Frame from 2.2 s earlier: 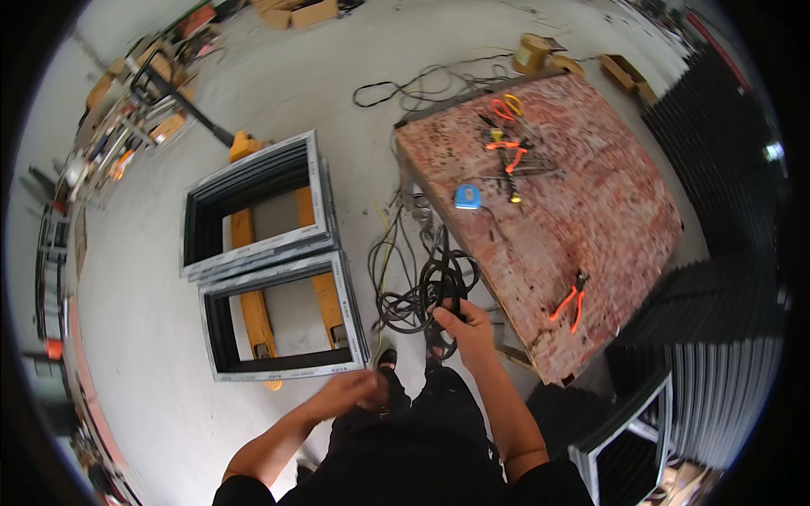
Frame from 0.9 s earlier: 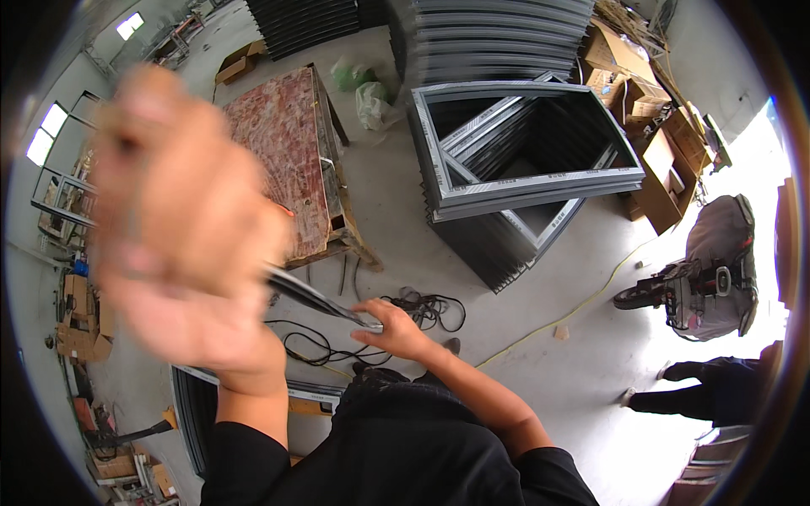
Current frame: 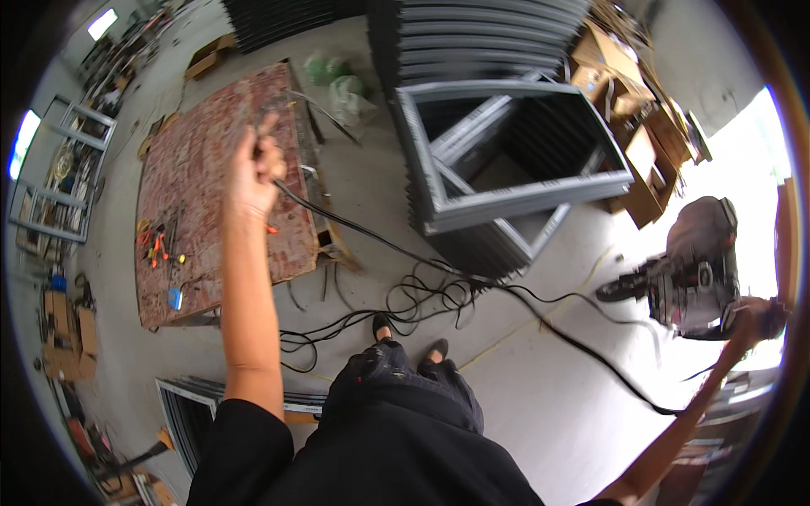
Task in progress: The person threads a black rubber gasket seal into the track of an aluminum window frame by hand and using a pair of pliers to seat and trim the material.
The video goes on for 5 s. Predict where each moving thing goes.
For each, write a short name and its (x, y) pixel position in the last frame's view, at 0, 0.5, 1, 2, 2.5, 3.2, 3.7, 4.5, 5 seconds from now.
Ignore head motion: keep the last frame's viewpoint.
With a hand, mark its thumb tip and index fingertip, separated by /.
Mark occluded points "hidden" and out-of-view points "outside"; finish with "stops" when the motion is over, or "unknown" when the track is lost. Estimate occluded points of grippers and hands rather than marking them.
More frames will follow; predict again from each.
black rubber gasket strip: (443, 269) (329, 269) (327, 229) (424, 223) (471, 225) (410, 249) (423, 249) stops
left hand: (243, 129)/(267, 124) (279, 191)/(302, 188) (313, 214)/(328, 209) (389, 160)/(399, 164) (436, 208)/(437, 214) (409, 213)/(414, 215) (416, 222)/(410, 222) (420, 220)/(413, 222) (420, 214)/(421, 219)
right hand: (708, 306)/(716, 292) (392, 273)/(390, 252) (336, 253)/(347, 228) (444, 244)/(442, 238) (453, 251)/(453, 233) (428, 275)/(418, 279) (432, 271)/(426, 275) stops

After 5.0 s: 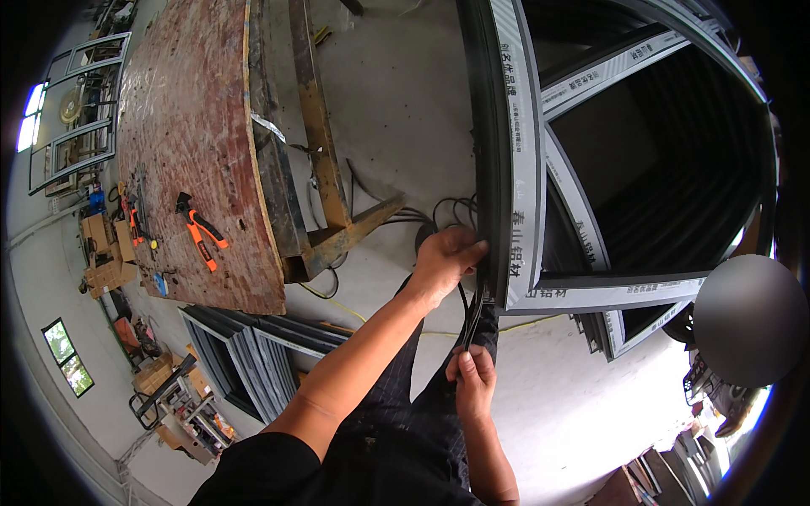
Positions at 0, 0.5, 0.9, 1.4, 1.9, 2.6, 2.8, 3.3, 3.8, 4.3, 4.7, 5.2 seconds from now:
black rubber gasket strip: (472, 314) (466, 314) (469, 311) (464, 312) (471, 309) (421, 252) (427, 248) (420, 252) (438, 235) (453, 240) (443, 245) (443, 243)
orange-handled end-cutting pliers: (197, 226) (197, 226) (197, 226) (197, 226) (197, 226) (197, 226) (197, 226) (221, 249) (407, 371) (512, 329) stops
left hand: (485, 244)/(484, 245) (482, 252)/(482, 254) (479, 251)/(478, 258) (481, 244)/(480, 252) (473, 259)/(478, 274) (488, 307)/(492, 314) (508, 309)/(510, 312) (504, 301)/(510, 313) (488, 309)/(494, 312) (480, 309)/(485, 314) (471, 310)/(469, 313) (472, 312)/(471, 311)
right hand: (464, 354)/(456, 353) (461, 350)/(447, 354) (463, 340)/(447, 344) (456, 336)/(444, 338) (460, 337)/(464, 334) (320, 326)/(312, 308) (223, 255)/(209, 236) (248, 259)/(230, 233) (412, 408)/(406, 372) (526, 353)/(522, 322) (522, 350)/(516, 320) (528, 341)/(521, 316)

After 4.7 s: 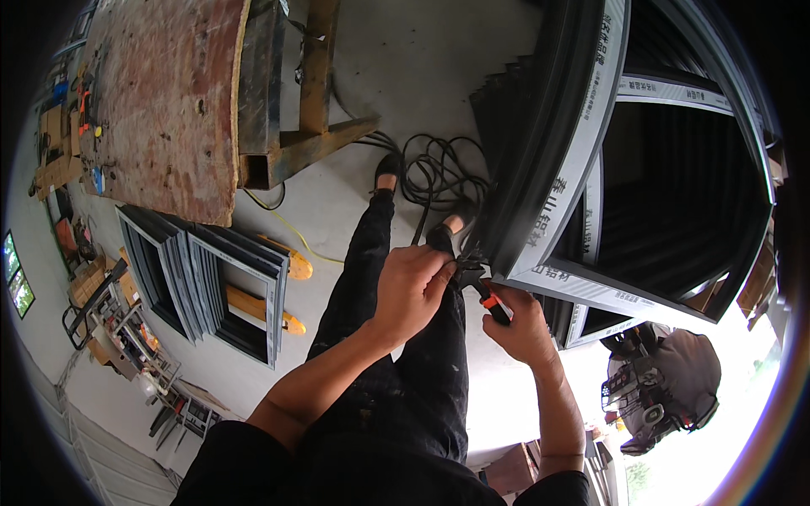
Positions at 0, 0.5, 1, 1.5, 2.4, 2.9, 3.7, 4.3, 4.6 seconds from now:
black rubber gasket strip: (438, 183) (438, 181) (442, 187) (446, 191) (440, 186) (442, 180) (458, 277) stops
orange-handled end-cutting pliers: (485, 292) (488, 291) (486, 290) (483, 287) (510, 331) (150, 142) (142, 119) stops
left hand: (451, 264)/(448, 267) (451, 266)/(450, 265) (451, 262)/(450, 262) (446, 259)/(446, 262) (453, 259)/(451, 259) (468, 259)/(470, 265) (474, 222)/(471, 229) (475, 211)/(468, 226) (470, 239)/(459, 247)
right hand: (490, 318)/(490, 285) (497, 311)/(496, 283) (493, 309)/(493, 283) (491, 307)/(492, 282) (493, 354)/(503, 331) (158, 299)/(159, 202) (446, 310)/(440, 305) (461, 313)/(435, 317) (466, 312)/(441, 315)

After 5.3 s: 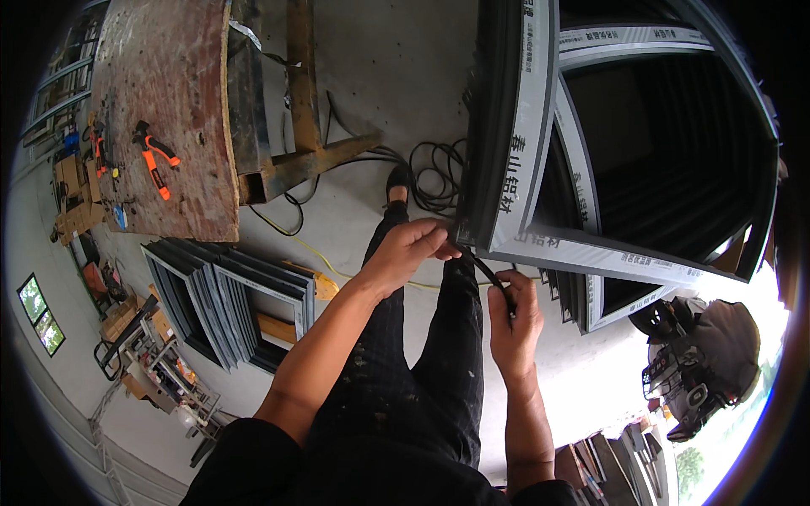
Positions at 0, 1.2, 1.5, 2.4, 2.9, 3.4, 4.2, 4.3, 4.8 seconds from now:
black rubber gasket strip: (486, 271) (444, 191) (441, 190) (554, 299) (563, 299) (525, 211) (484, 150) (484, 141) (470, 150)
grey aluminum window frame: (633, 129) (633, 129) (633, 129) (618, 154) (618, 151) (643, 118) (647, 76) (652, 76) (640, 61)
left hand: (448, 236)/(457, 239) (468, 242)/(472, 242) (468, 241)/(471, 238) (477, 247)/(477, 240) (501, 249)/(499, 245) (491, 250)/(489, 246) outside outside outside
right hand: (494, 291)/(503, 278) (508, 260)/(515, 260) (506, 259)/(514, 263) (608, 299)/(620, 294) (612, 288)/(621, 280) (673, 290)/(692, 254) (582, 214)/(612, 155) (593, 230)/(611, 180) (596, 389)/(606, 381)

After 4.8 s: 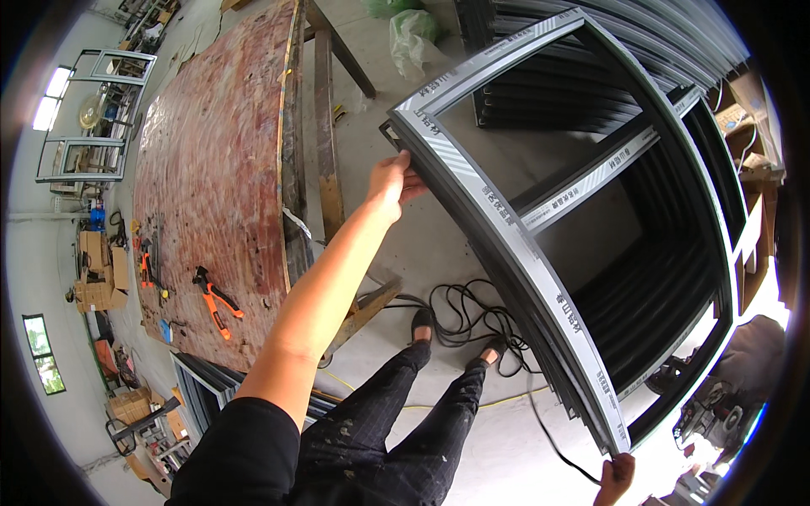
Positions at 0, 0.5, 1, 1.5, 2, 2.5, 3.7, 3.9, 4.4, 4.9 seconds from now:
black rubber gasket strip: (478, 316) (489, 320) (490, 322) (496, 328) (495, 335) (504, 343) (532, 370) (534, 371) (546, 380) (540, 373)
grey aluminum window frame: (601, 209) (606, 212) (607, 210) (604, 219) (606, 222) (618, 229) (629, 265) (632, 269) (637, 282) (632, 274)
left hand: (407, 148)/(420, 159) (425, 156)/(435, 165) (437, 172)/(445, 183) (465, 210)/(467, 216) (494, 247)/(495, 254) (506, 268)/(508, 277) (499, 260)/(499, 267) (503, 268)/(501, 274) (484, 243)/(481, 246) (489, 250)/(485, 251)
right hand: (606, 465)/(616, 456) (637, 429)/(636, 432) (626, 440)/(623, 450) (626, 438)/(623, 444) (626, 437)/(623, 442) (625, 436)/(624, 441) (617, 451)/(624, 444) (612, 453)/(618, 447) (621, 475)/(617, 470) (622, 458)/(627, 454)

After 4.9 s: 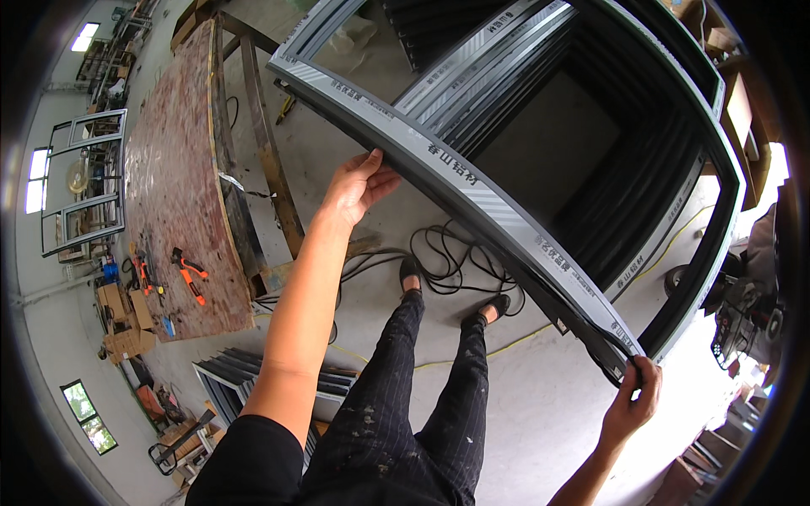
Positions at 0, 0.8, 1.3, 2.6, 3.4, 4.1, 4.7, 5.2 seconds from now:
black rubber gasket strip: (466, 262) (470, 263) (477, 271) (476, 270) (486, 332) (429, 341) (456, 421) (460, 429)
grey aluminum window frame: (547, 124) (551, 135) (558, 146) (562, 142) (556, 166) (566, 194) (569, 220) (571, 224)
left hand: (379, 150)/(386, 158) (403, 165)/(412, 177) (431, 190)/(437, 199) (359, 137)/(363, 142) (383, 114)/(389, 144) (419, 180)/(429, 192) (414, 175)/(426, 188) (421, 196)/(430, 203)
right hand: (633, 370)/(637, 362) (611, 373)/(609, 368) (601, 367)/(600, 362) (643, 353)/(651, 335) (529, 384)/(529, 396) (429, 415)/(441, 405) (452, 457)/(454, 450) (452, 454)/(455, 445)

